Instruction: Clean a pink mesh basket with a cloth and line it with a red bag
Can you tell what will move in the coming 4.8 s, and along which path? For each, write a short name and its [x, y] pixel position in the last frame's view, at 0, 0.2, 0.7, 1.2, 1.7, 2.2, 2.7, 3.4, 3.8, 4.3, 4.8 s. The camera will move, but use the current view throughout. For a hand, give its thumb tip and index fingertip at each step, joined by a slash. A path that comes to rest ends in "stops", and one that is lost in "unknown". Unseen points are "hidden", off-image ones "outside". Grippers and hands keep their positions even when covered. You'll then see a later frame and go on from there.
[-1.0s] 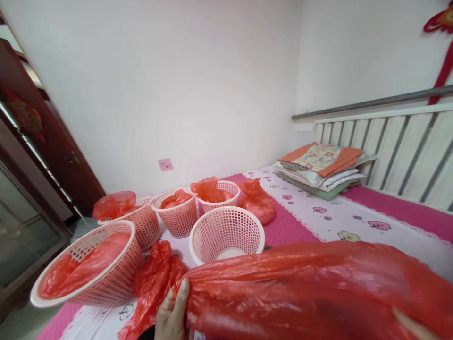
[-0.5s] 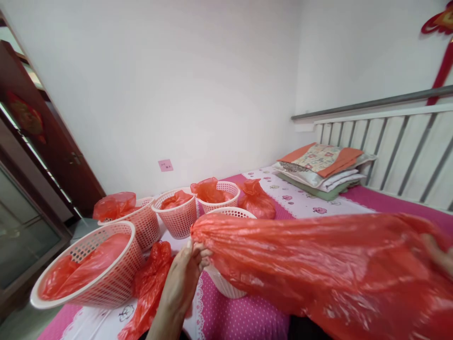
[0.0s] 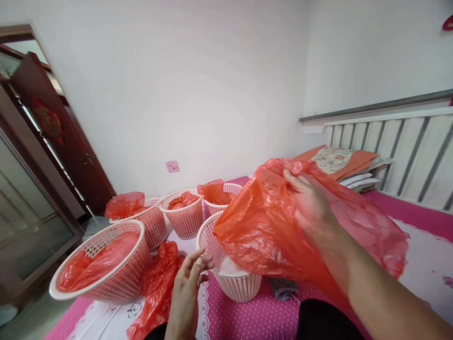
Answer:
red plastic bag: [290, 227] [271, 225] [227, 220] [233, 219] [238, 219] [232, 226] [235, 241] [235, 245] [236, 241] [233, 244] [236, 263]
pink mesh basket: [231, 263] [231, 263] [237, 266] [235, 266] [237, 268] [237, 268] [237, 268] [237, 268] [237, 268] [237, 268] [242, 287]
left hand: [202, 255]/[204, 250] [203, 254]/[208, 249] [218, 235]/[215, 244] [213, 231]/[207, 239] [231, 234]/[229, 240] [191, 228]/[198, 227] [196, 266]/[192, 268] [207, 267]/[202, 266] [199, 253]/[196, 253] [199, 257]/[197, 251] [202, 271]/[196, 272]
right hand: [280, 172]/[281, 174] [242, 171]/[244, 177] [229, 228]/[225, 218] [247, 248]/[252, 261] [241, 273]/[242, 276] [265, 241]/[266, 253] [266, 272]/[273, 286] [273, 248]/[270, 245] [272, 232]/[271, 237] [260, 231]/[262, 231] [269, 246]/[267, 243]

